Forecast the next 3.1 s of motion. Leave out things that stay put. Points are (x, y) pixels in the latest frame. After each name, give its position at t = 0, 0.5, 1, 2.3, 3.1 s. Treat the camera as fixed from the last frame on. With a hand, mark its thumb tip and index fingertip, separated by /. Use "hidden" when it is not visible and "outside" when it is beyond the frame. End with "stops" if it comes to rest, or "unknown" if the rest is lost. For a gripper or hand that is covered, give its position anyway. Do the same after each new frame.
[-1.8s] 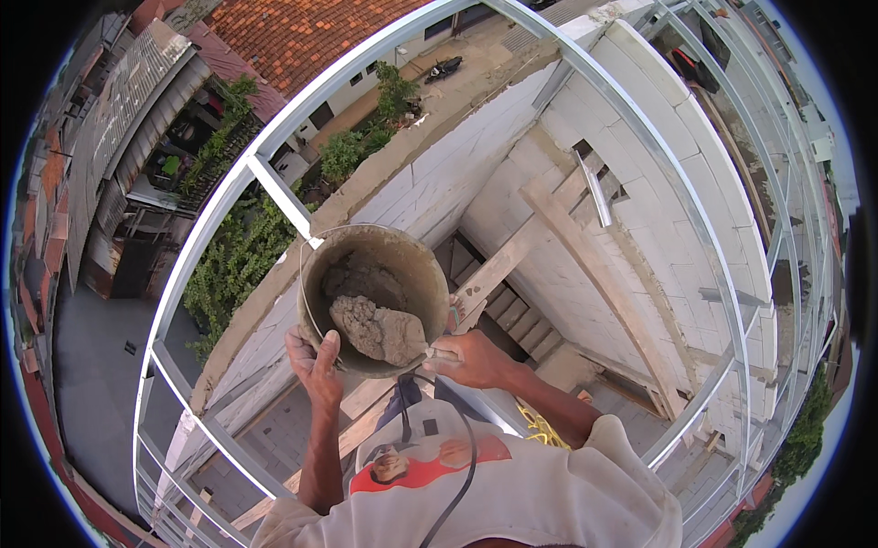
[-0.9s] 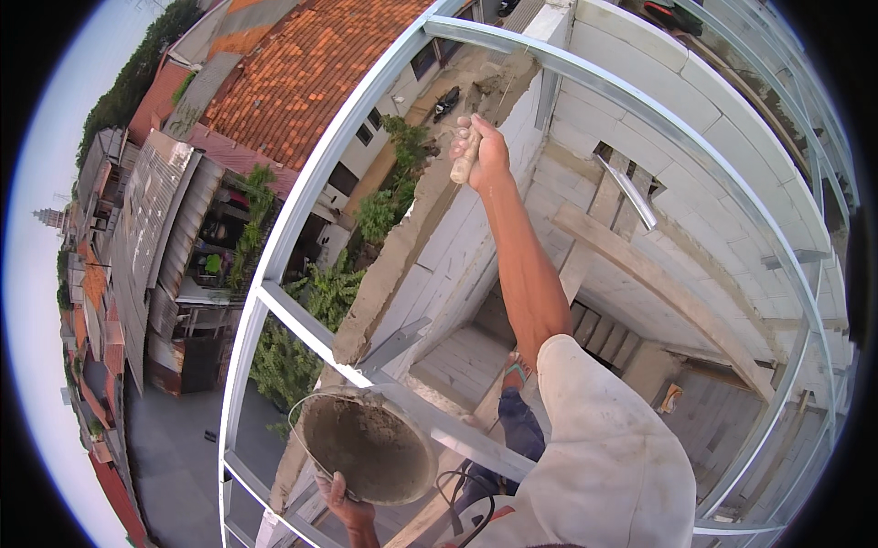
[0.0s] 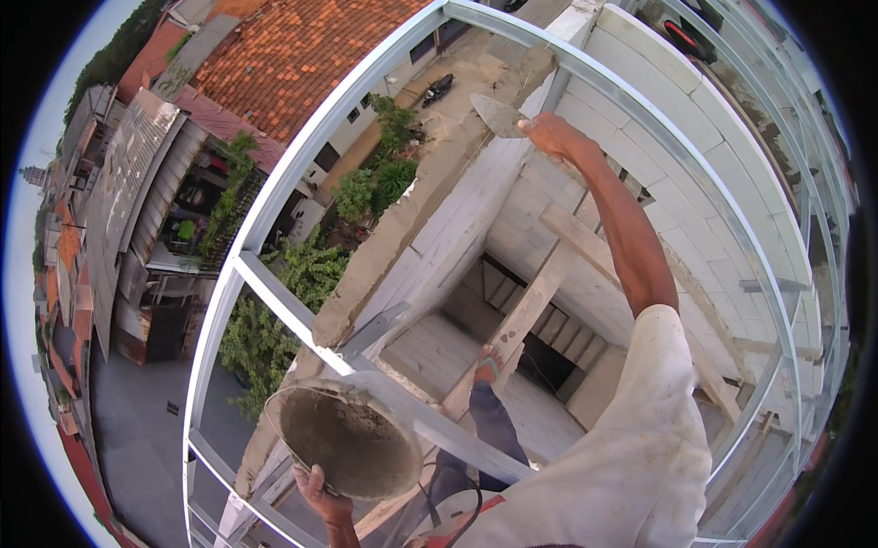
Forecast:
mortar bucket: (347, 437) (343, 438) (344, 438) (405, 430) (382, 427)
trowel with wooden handle: (510, 122) (518, 140) (532, 64) (456, 389) (413, 460)
left hand: (319, 470)/(308, 449) (316, 472)/(304, 447) (318, 472)/(307, 448) (382, 464)/(360, 458) (344, 468)/(329, 459)
right hand: (518, 124)/(543, 145) (523, 143)/(518, 168) (538, 78)/(537, 76) (497, 422)/(492, 408) (446, 479)/(455, 465)

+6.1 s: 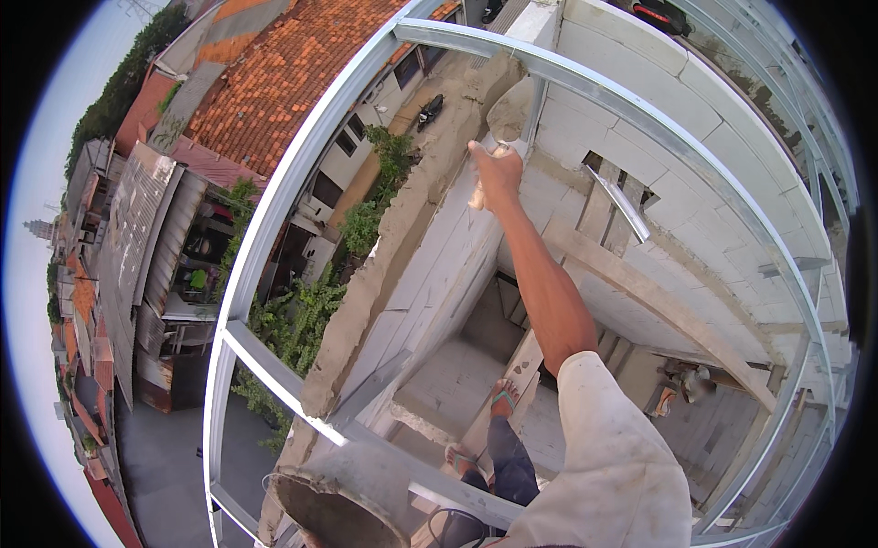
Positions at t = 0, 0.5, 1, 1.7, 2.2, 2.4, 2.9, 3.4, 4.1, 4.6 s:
mortar bucket: hidden hidden (344, 502) (366, 498) (387, 513) (390, 513) (393, 506) (347, 501) stops
trowel with wooden handle: (503, 134) (546, 129) (555, 287) (501, 439) (430, 480) (437, 494) (437, 519) (440, 414) (522, 82) (522, 80)
right hand: (472, 145)/(488, 152) (509, 139)/(530, 146) (531, 306)/(543, 312) (525, 482)/(533, 464) (468, 500)/(465, 490) (467, 516)/(469, 511) (462, 533)/(464, 520) (472, 455)/(478, 434) (525, 72)/(504, 81) (521, 90)/(520, 115)

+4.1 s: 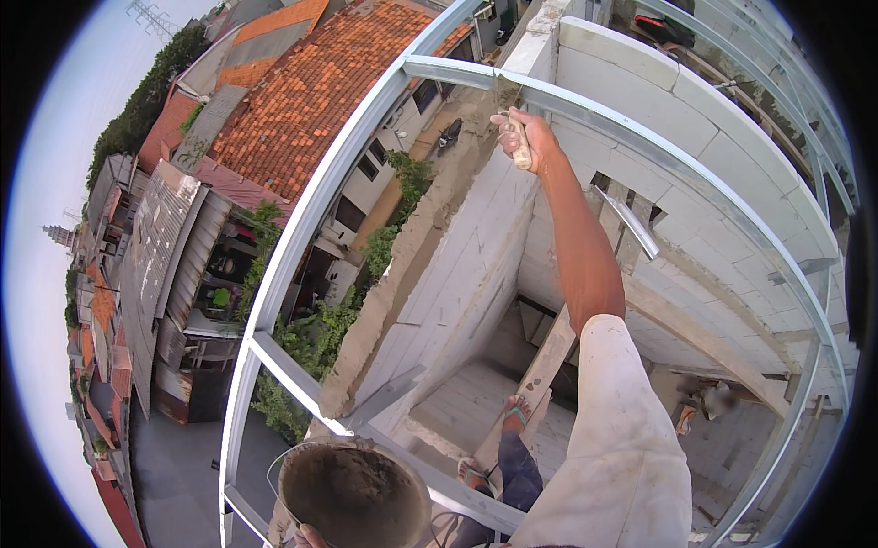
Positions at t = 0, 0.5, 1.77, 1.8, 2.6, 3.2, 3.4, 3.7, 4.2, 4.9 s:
mortar bucket: (353, 496) (351, 494) (359, 477) (356, 482) (388, 479) (456, 423) (474, 419) (479, 427) (466, 427) (477, 431)
trowel with wooden handle: (509, 116) (512, 113) (554, 426) (555, 442) (574, 476) (584, 470) (574, 485) (562, 494) (557, 492) (554, 499)
left hand: (328, 538)/(305, 521) (333, 538)/(308, 523) (318, 522)/(311, 504) (317, 522)/(313, 503) (341, 495)/(330, 481) (410, 426)/(400, 421) (436, 423)/(422, 414) (442, 430)/(431, 416) (439, 439)/(421, 428) (444, 442)/(426, 433)
right hand: (511, 107)/(493, 117) (511, 123)/(512, 146) (554, 450)/(561, 442) (557, 474)/(566, 461) (576, 503)/(585, 498) (577, 495)/(588, 489) (576, 505)/(587, 499) (569, 508)/(577, 505) stops

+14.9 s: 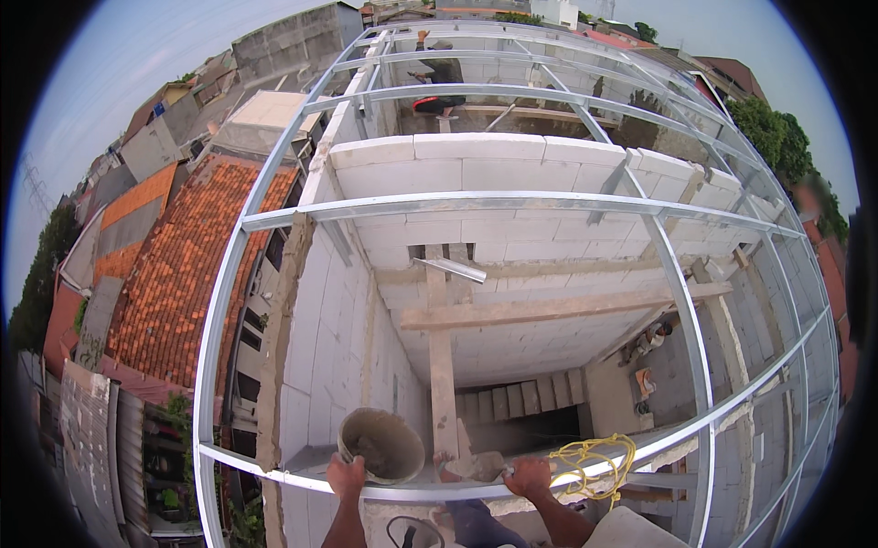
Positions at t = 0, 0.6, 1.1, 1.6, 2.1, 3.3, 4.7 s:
trowel with wooden handle: (487, 467) (486, 468) (488, 469) (488, 470) (486, 468) (493, 480) (361, 153)
left hand: (359, 460)/(345, 461) (359, 460)/(345, 462) (360, 459)/(345, 461) (358, 461)/(345, 463) (356, 461)/(344, 463) (365, 469)/(349, 468) (369, 472)/(355, 476)
right hand: (502, 474)/(515, 467) (504, 474)/(516, 468) (505, 474)/(517, 469) (506, 477)/(517, 469) (503, 475)/(513, 468) (508, 484)/(520, 480) (360, 147)/(362, 149)

